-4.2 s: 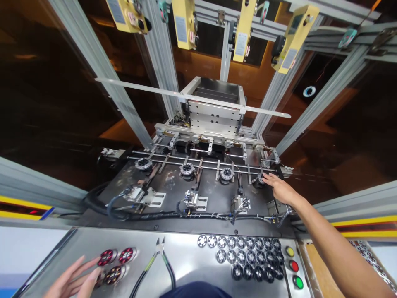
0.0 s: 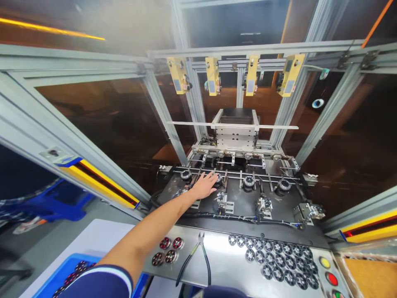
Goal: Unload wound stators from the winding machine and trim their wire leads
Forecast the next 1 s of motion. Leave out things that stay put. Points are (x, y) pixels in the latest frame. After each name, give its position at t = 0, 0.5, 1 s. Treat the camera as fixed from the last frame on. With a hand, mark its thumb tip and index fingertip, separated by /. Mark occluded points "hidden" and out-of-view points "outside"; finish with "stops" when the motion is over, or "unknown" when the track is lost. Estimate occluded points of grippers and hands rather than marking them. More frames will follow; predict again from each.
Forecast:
left hand: (217, 188)/(220, 179) (174, 211)/(167, 194) (165, 240)/(151, 230)

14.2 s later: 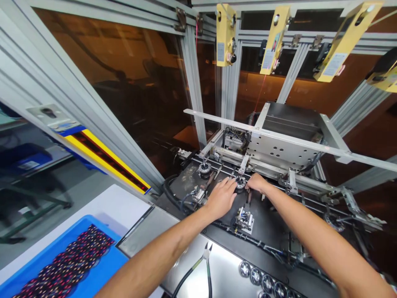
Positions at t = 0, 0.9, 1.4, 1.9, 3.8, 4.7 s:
left hand: (235, 194)/(240, 186) (233, 198)/(242, 185) (285, 218)/(288, 206) (288, 221)/(287, 205) (326, 246)/(344, 233) (323, 244)/(341, 231)
right hand: (243, 178)/(246, 178) (271, 194)/(274, 196) (284, 207)/(287, 210) (280, 189)/(282, 188) (345, 211)/(348, 214) (343, 220)/(343, 223)

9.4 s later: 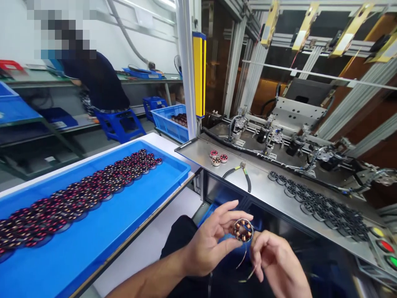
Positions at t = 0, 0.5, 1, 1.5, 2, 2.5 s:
copper-wound stator: (243, 230) (241, 237) (242, 236) (243, 239) (243, 242) (243, 243)
left hand: (239, 243)/(237, 204) (244, 258)/(237, 208) (241, 251)/(242, 216) (248, 253)/(250, 230) (247, 252)/(251, 232) (246, 257)/(251, 232)
right hand: (267, 250)/(252, 258) (262, 265)/(264, 275) (258, 239)/(260, 255) (255, 247)/(258, 249) (259, 244)/(259, 235) (264, 245)/(265, 236)

